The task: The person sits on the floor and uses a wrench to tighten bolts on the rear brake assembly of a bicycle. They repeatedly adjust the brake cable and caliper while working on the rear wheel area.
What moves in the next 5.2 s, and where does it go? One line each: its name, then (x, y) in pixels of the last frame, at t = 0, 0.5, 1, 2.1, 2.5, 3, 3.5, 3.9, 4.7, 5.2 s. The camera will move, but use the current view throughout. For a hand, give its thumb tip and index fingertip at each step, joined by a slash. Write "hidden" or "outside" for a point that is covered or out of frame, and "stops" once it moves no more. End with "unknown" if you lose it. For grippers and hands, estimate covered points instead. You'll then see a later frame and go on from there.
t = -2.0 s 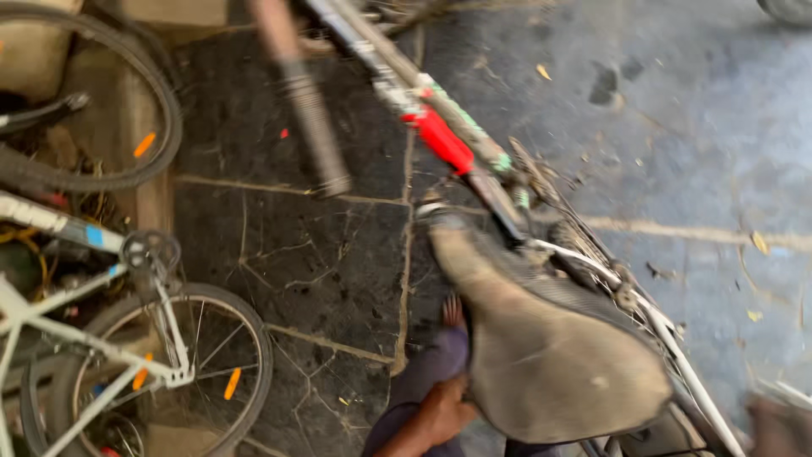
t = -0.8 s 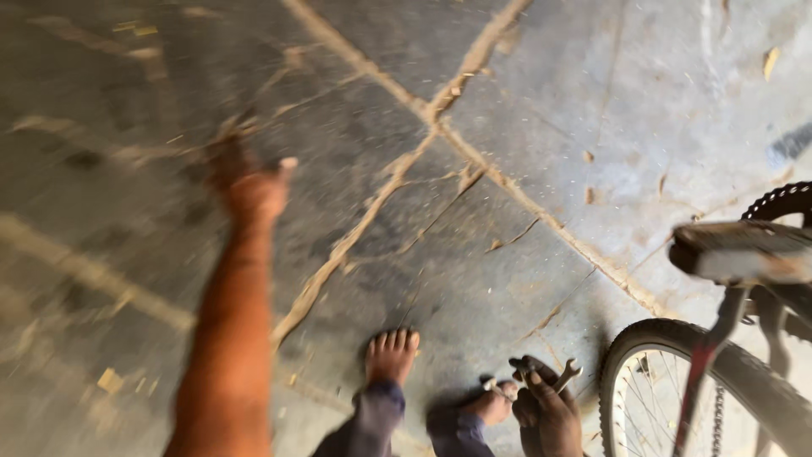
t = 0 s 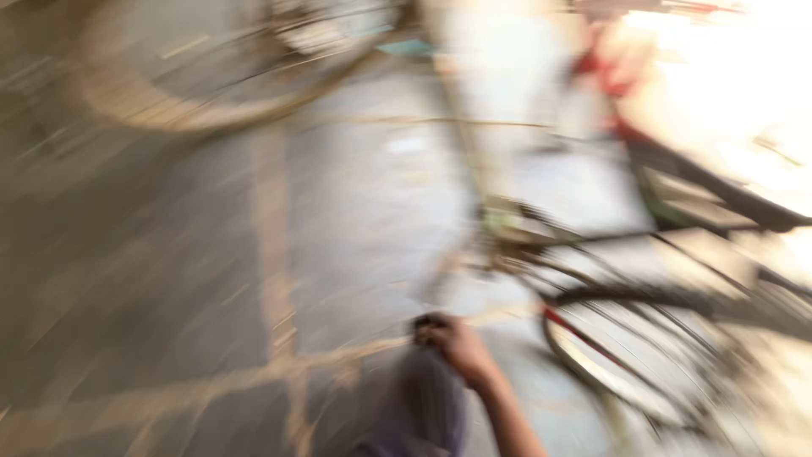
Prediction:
small steel open-ended wrench: (526, 437) (559, 446) outside outside outside outside outside outside outside outside
new black brake pad: (422, 330) (540, 450) outside outside outside hidden hidden hidden hidden hidden
worn brake pad: hidden hidden hidden hidden outside outside (795, 418) outside (765, 397) (774, 402)
right hand: (426, 331)/(417, 330) (544, 443)/(535, 442) outside outside outside outside/(699, 441) outside/(713, 454) outside/(713, 447) outside outside

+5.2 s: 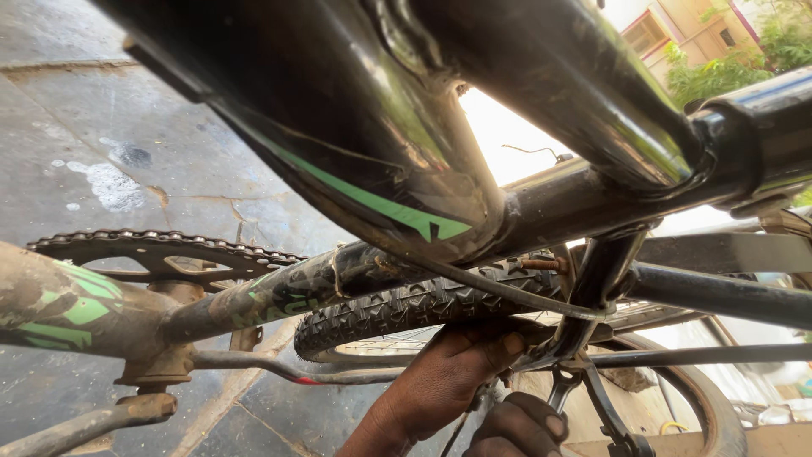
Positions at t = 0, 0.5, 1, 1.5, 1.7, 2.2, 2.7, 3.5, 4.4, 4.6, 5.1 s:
small steel open-ended wrench: (557, 396) (544, 391) (533, 388) (519, 380) (514, 378) (516, 405) (520, 448) (547, 443) (541, 451) (549, 442) (540, 449)
worn brake pad: (589, 333) (600, 343) (620, 364) (644, 382) (647, 387) (652, 384) (642, 369) (685, 394) (689, 398) (694, 404) (651, 390)
left hand: (517, 337)/(537, 336) (520, 341)/(539, 334) (531, 354)/(547, 342) (531, 364)/(548, 353) (527, 351)/(546, 344) (518, 354)/(541, 338) (515, 342)/(541, 348) (546, 352)/(565, 339) (548, 356)/(567, 346) (552, 356)/(574, 347) (532, 352)/(553, 333)
right hand: (554, 417)/(555, 433) (545, 389)/(506, 381) (537, 419)/(501, 429) (532, 394)/(517, 378) (503, 396)/(495, 383) (528, 383)/(531, 359) (569, 393)/(563, 376) (568, 408)/(556, 383) (568, 396)/(553, 379) (560, 400)/(552, 377) (555, 395)/(560, 364)

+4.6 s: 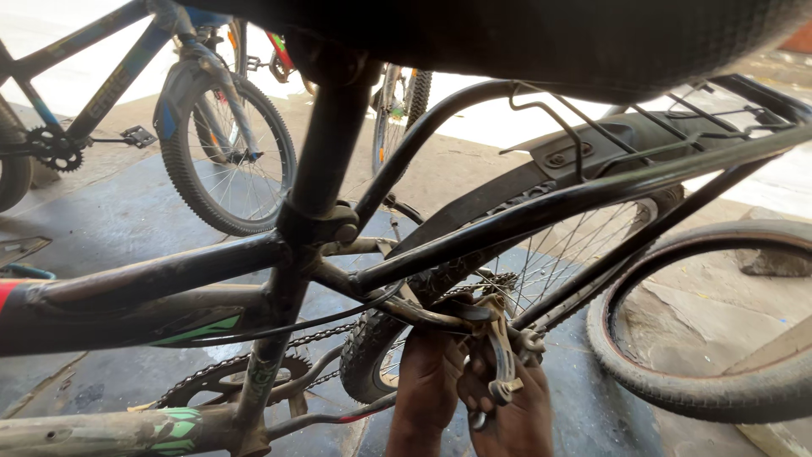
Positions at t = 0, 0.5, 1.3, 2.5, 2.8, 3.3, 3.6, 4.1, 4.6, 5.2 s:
small steel open-ended wrench: (505, 381) (497, 389) (490, 388) (524, 349) (512, 353) (503, 377) (486, 390) (497, 393) (501, 395) (494, 394)
left hand: (445, 322)/(467, 306) (449, 325)/(463, 303) (443, 323)/(462, 312) (425, 316)/(453, 298) (425, 324)/(449, 305) (456, 343)/(467, 309) (439, 321)/(461, 307) (434, 323)/(460, 313) (445, 321)/(456, 300) (440, 322)/(453, 302)
right hand: (497, 346)/(485, 333) (487, 345)/(485, 321) (493, 347)/(478, 350) (493, 341)/(494, 321) (481, 335)/(485, 318) (502, 348)/(496, 331) (499, 351)/(490, 339) (512, 354)/(492, 349) (510, 349)/(493, 343) (502, 352)/(493, 347)

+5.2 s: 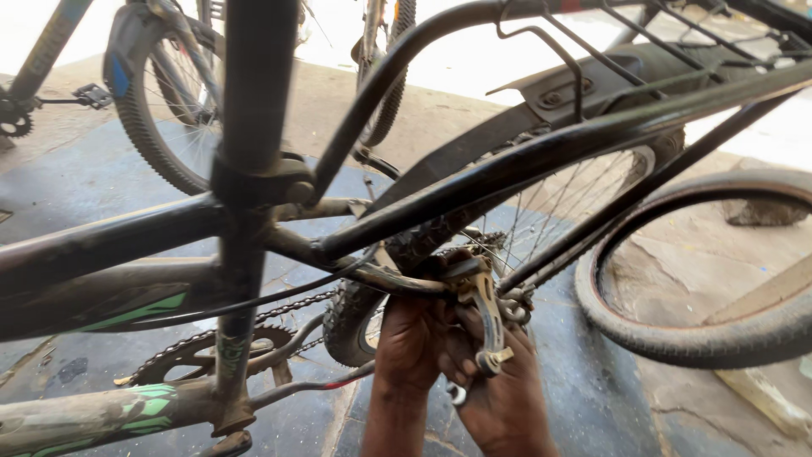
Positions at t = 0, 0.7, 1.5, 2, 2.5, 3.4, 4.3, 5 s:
small steel open-ended wrench: (480, 361) (482, 365) (483, 355) (478, 360) (474, 362) hidden hidden (560, 417)
new black brake pad: hidden hidden hidden hidden hidden hidden outside (528, 412)
worn brake pad: (462, 268) (480, 261) (482, 252) (477, 255) (478, 252) (451, 294) (478, 446) (478, 446)
left hand: (423, 289)/(437, 268) (417, 288)/(430, 271) (410, 277)/(427, 263) (404, 279)/(417, 266) (404, 278)/(419, 265) (423, 285)/(432, 294) (481, 427)/(464, 417) (534, 402)/(526, 423)
right hand: (488, 319)/(479, 313) (488, 319)/(467, 311) (497, 295)/(478, 290) (490, 298)/(466, 292) (487, 299)/(464, 290) (498, 437)/(505, 441) outside (545, 412)/(540, 415)

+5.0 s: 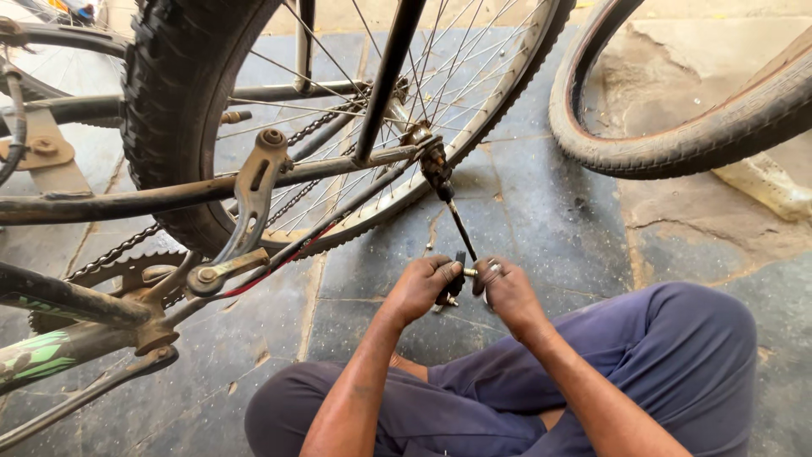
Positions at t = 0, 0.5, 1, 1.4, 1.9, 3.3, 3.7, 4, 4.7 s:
small steel open-ended wrench: (492, 270) (487, 269) (487, 268) (488, 271) (478, 275) (508, 274) (494, 279) (483, 282) (382, 163)
new black brake pad: (458, 273) (453, 274) (454, 276) (453, 276) (453, 279) (455, 270) (433, 269) (428, 261) (361, 151)
left hand: (459, 263)/(457, 283) (455, 259)/(454, 281) (453, 256)/(456, 277) (451, 255)/(456, 278) (455, 256)/(462, 269) (446, 253)/(460, 250) (430, 253)/(456, 252) (424, 251)/(446, 245) (272, 253)/(210, 206)
right hand: (475, 269)/(473, 272) (468, 272)/(470, 268) (468, 269)/(470, 264) (469, 266)/(467, 266) (469, 275)/(468, 263) (486, 264)/(481, 260) (466, 320)/(475, 307) (467, 264)/(458, 272) (392, 136)/(374, 161)

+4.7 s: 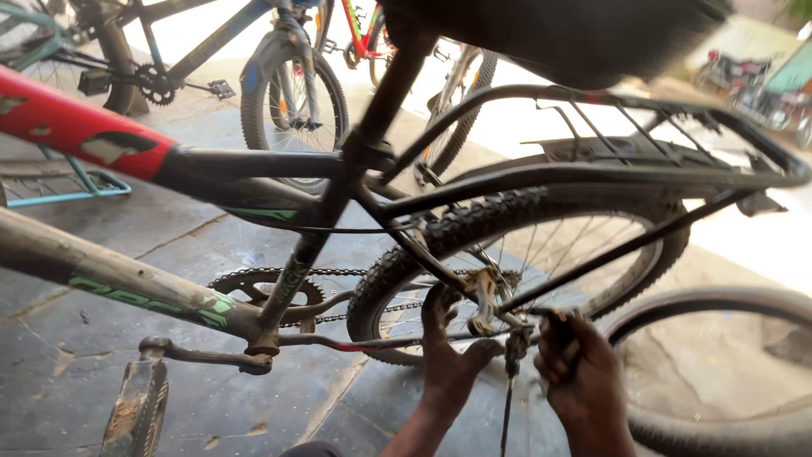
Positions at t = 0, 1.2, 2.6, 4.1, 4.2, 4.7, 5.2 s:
small steel open-ended wrench: (558, 328) (535, 276) hidden hidden hidden (464, 249) (478, 253)
new black brake pad: (548, 314) (497, 268) (480, 259) (451, 259) (450, 256) (439, 245) hidden
left hand: (496, 340)/(449, 289) (491, 299)/(468, 278) (469, 267)/(462, 259) (457, 277)/(469, 274) (452, 277)/(468, 275) (457, 285)/(433, 261) (462, 265)/(443, 256)
right hand: (574, 317)/(555, 324) (505, 273)/(499, 263) (495, 278)/(494, 254) (454, 276)/(444, 252) (455, 273)/(445, 251) (440, 267)/(438, 244) (463, 267)/(467, 240)

